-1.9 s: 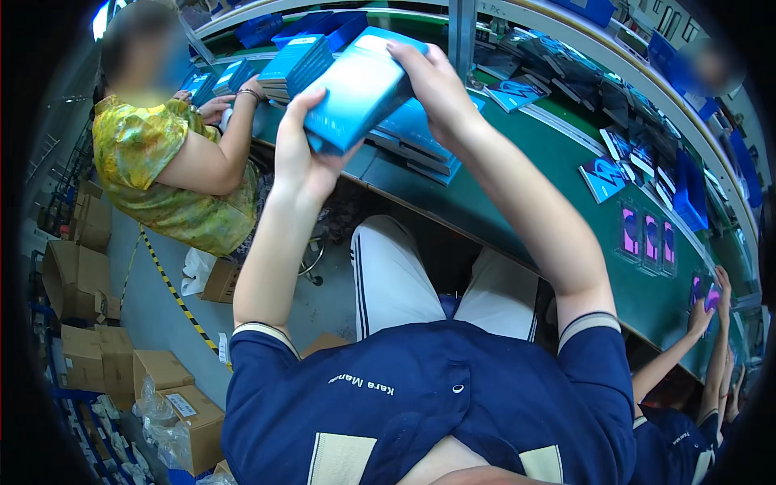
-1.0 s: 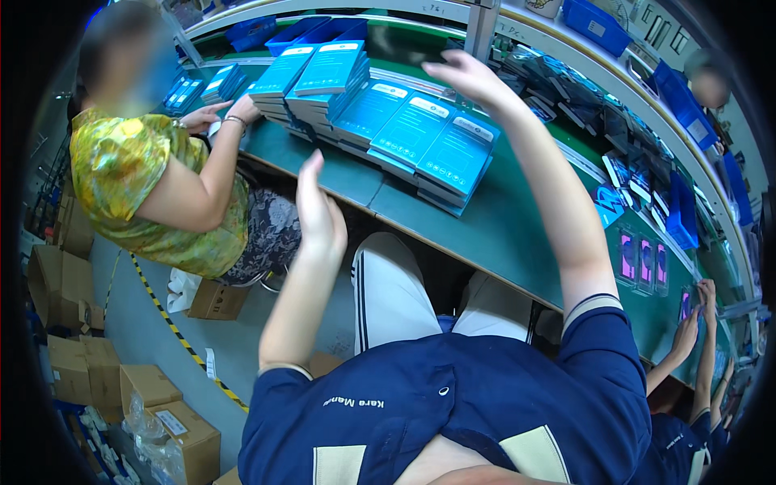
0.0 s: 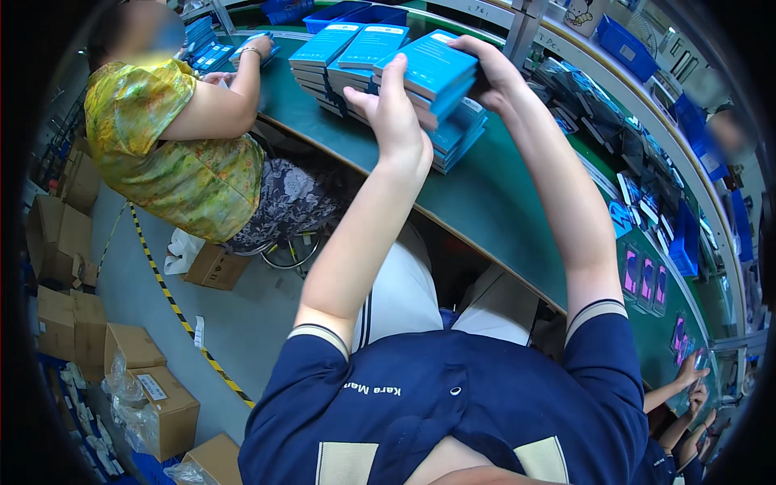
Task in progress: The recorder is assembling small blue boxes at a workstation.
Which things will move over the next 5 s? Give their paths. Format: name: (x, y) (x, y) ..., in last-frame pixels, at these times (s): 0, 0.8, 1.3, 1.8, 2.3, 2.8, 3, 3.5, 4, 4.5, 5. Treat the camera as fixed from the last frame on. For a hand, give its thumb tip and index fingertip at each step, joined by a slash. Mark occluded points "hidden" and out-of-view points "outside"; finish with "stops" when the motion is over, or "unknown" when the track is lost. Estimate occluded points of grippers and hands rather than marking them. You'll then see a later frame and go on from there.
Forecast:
stack of blue boxes: (430, 73) (390, 71) (404, 65) stops
small blue box: (621, 218) (621, 218) (621, 218) (549, 268) (533, 247) (560, 233) (563, 235) (546, 217) (484, 176) stops
clear tray with pink part: (630, 272) (630, 272) (630, 272) (617, 272) (570, 276) hidden hidden hidden hidden hidden hidden
small blue box: hidden hidden (675, 232) (675, 232) (675, 232) (675, 232) (675, 232) (675, 232) (578, 284) (577, 247) (575, 255)
clear tray with pink part: (647, 280) (647, 280) (647, 280) (647, 280) (647, 280) (647, 280) (647, 280) (647, 280) (647, 280) (597, 285) hidden
left hand: (397, 56)/(357, 81) (284, 50)/(289, 54) (300, 60)/(277, 46) (541, 287)/(561, 259) (529, 274)/(556, 233) (567, 207)/(552, 191) (570, 222)/(563, 196) (542, 249)/(560, 191) (520, 304)/(566, 271) (540, 275)/(565, 236) (537, 284)/(569, 246)
right hand: (445, 40)/(443, 49) (410, 63)/(440, 74) (566, 182)/(605, 167) (588, 275)/(604, 269) (553, 296)/(562, 260) (581, 234)/(586, 221) (567, 237)/(580, 228) (568, 222)/(585, 208) (574, 312)/(566, 280) (583, 295)/(600, 279) (565, 298)/(579, 250)

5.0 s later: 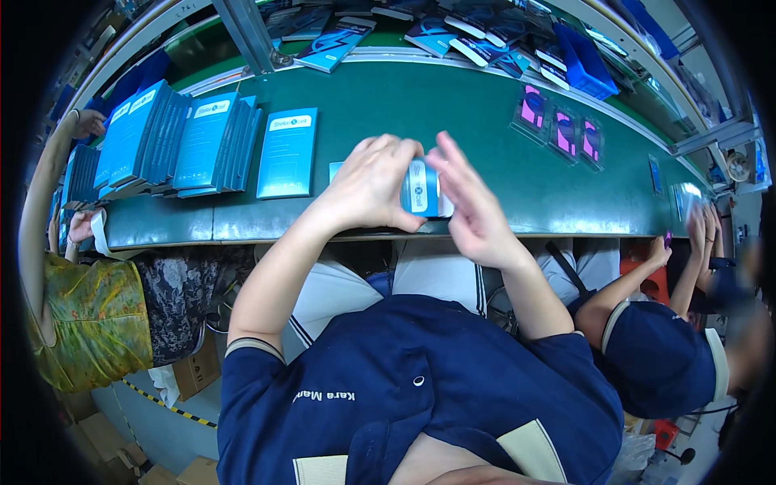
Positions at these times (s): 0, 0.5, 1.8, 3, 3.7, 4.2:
small blue box: (398, 188) (392, 147) (292, 148) (292, 148) (292, 148) hidden
small blue box: hidden hidden (442, 220) (433, 149) (418, 135) (280, 139)
left hand: (416, 216)/(425, 154) (393, 138)/(367, 132) (425, 243)/(436, 206) (463, 185)/(403, 147) (432, 179)/(407, 105) (307, 147)/(286, 110)
right hand: (454, 215)/(429, 158) (406, 167)/(408, 150) (489, 132)/(506, 109) (461, 151)/(434, 131) (427, 141)/(460, 112) (460, 113)/(455, 85)

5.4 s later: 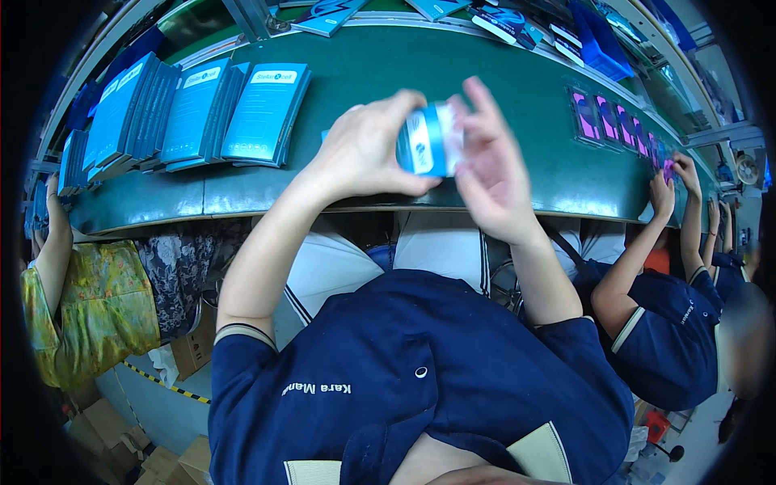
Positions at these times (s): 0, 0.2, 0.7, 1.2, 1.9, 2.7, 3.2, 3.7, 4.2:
small blue box: (406, 142) (414, 109) (404, 98) (310, 78) (266, 104) (266, 104) (266, 104) (266, 104) hidden
small blue box: hidden hidden hidden hidden (453, 196) (415, 114) (405, 122) (339, 88) (258, 108)
clear tray with pink part: (586, 116) (586, 116) (586, 116) (586, 116) (546, 98) hidden hidden hidden hidden
left hand: (424, 189)/(424, 118) (461, 141)/(388, 82) (387, 64)/(368, 65) (333, 117)/(306, 46) (431, 199)/(450, 166) (451, 148)/(380, 89) (384, 92)/(365, 82) (352, 132)/(322, 53) (349, 79)/(303, 61)
right hand: (448, 179)/(438, 132) (448, 103)/(418, 83) (427, 75)/(440, 61) (444, 26)/outside (522, 115)/(541, 100) (459, 108)/(431, 90) (424, 103)/(444, 80) (417, 92)/(428, 61) (408, 131)/(415, 106)

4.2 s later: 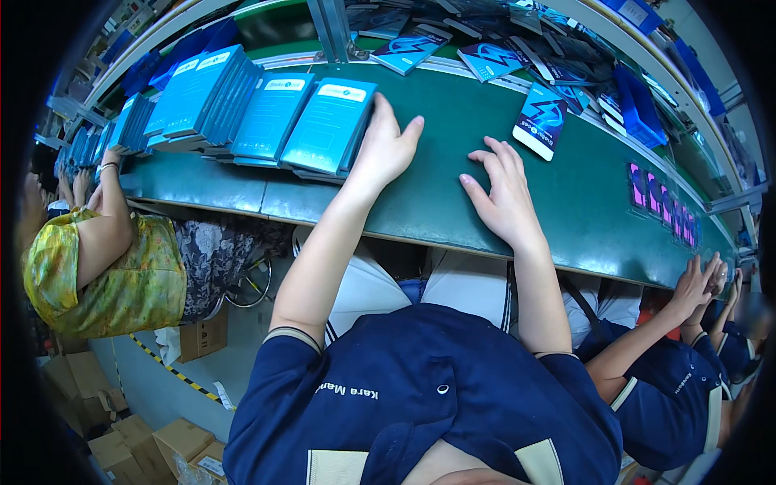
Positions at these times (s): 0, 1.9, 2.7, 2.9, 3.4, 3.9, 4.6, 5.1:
small blue box: (541, 119) (541, 119) (541, 119) (458, 158) (452, 201) (453, 200) (471, 154) (459, 152)
clear tray with pink part: (637, 186) (637, 186) (637, 186) (637, 186) (552, 168) (503, 204) hidden hidden
right hand: (467, 177)/(477, 155) (640, 178)/(637, 171) (453, 131)/(490, 83) (464, 213)/(456, 180) (530, 191)/(547, 182) (499, 240)/(477, 194) (467, 161)/(486, 132) (460, 164)/(486, 143)

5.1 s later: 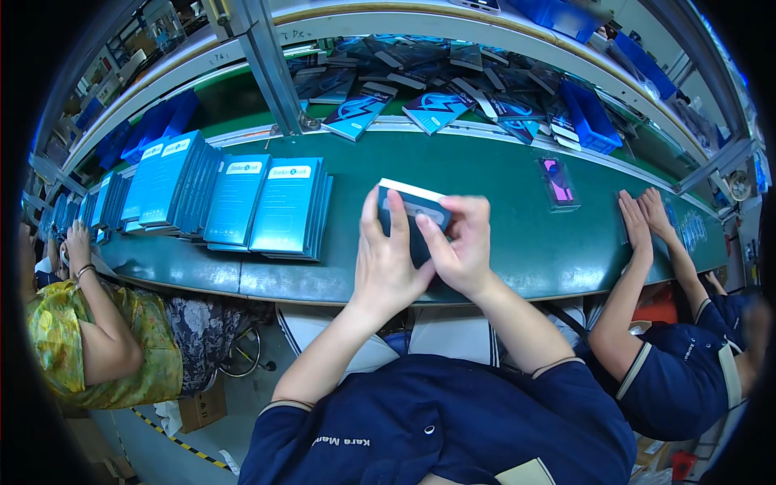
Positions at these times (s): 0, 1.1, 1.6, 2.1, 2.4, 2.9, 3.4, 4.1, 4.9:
small blue box: (413, 221) (283, 204) stops
small blue box: hidden (415, 252) (405, 266) (431, 241) (421, 234) (422, 215) (357, 234) stops
clear tray with pink part: (558, 182) (501, 237) (467, 268) hidden hidden hidden hidden hidden hidden
small blue box: hidden (513, 177) (513, 177) (513, 177) (513, 177) (513, 177) (445, 263) (443, 256) (473, 244)
clear tray with pink part: hidden (569, 189) (569, 189) (569, 189) (569, 189) (569, 189) (569, 189) (512, 265) hidden
left hand: (428, 252)/(393, 188) (427, 254)/(420, 220) (414, 294)/(421, 237) (460, 260)/(406, 217) (413, 225)/(383, 209) (439, 253)/(421, 191) (450, 325)/(464, 259) (460, 290)/(459, 228) (490, 258)/(450, 221)
right hand: (421, 224)/(442, 201) (494, 261)/(515, 243) (471, 297)/(454, 245) (457, 229)/(431, 211) (429, 247)/(430, 233) (434, 210)/(449, 181) (514, 208)/(511, 188) (498, 295)/(494, 267) (500, 229)/(477, 214)

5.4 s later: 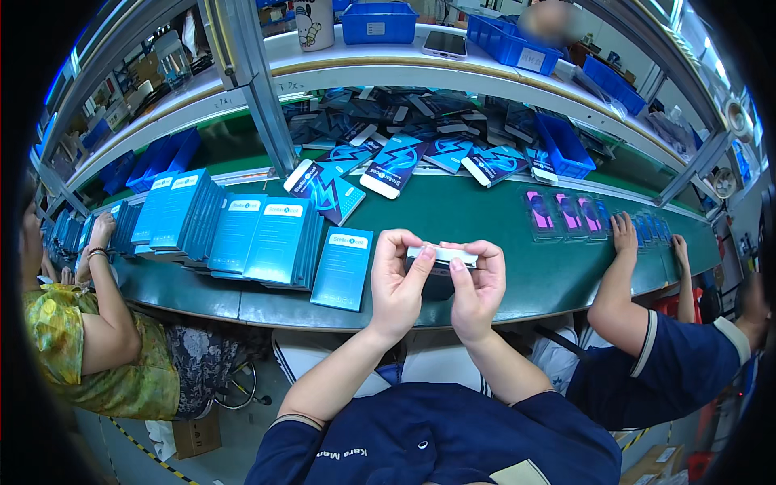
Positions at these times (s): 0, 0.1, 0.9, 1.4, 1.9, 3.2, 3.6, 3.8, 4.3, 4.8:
small blue box: (440, 269) (440, 269) (338, 260) (337, 261) (337, 261) (337, 261) (337, 261) (337, 261) hidden hidden
small blue box: (325, 190) (325, 190) (330, 185) (425, 271) (433, 285) (436, 265) (438, 259) (393, 247) (337, 255) (337, 255)
clear tray with pink part: (540, 212) (540, 212) (540, 212) (507, 207) (502, 261) hidden hidden hidden hidden hidden
small blue box: (393, 165) (393, 165) (393, 165) (393, 165) (393, 165) (393, 165) (393, 165) (393, 165) (444, 272) (446, 272)
clear tray with pink part: (567, 213) (567, 213) (567, 213) (567, 213) (567, 213) (567, 213) (567, 213) (567, 213) (567, 213) (514, 264)
left hand: (429, 254)/(416, 242) (434, 255)/(419, 244) (366, 280)/(370, 247) (460, 315)/(450, 260) (439, 309)/(441, 253) (422, 242)/(408, 237) (438, 277)/(414, 228) (406, 285)/(381, 224) (450, 338)/(455, 275) (447, 282)/(448, 241)
right hand: (454, 261)/(466, 241) (459, 257)/(472, 246) (343, 213)/(338, 205) (484, 223)/(491, 205) (490, 283)/(497, 255) (441, 259)/(447, 242) (437, 260)/(455, 237) (419, 229)/(422, 203) (505, 221)/(501, 201) (495, 279)/(516, 263)

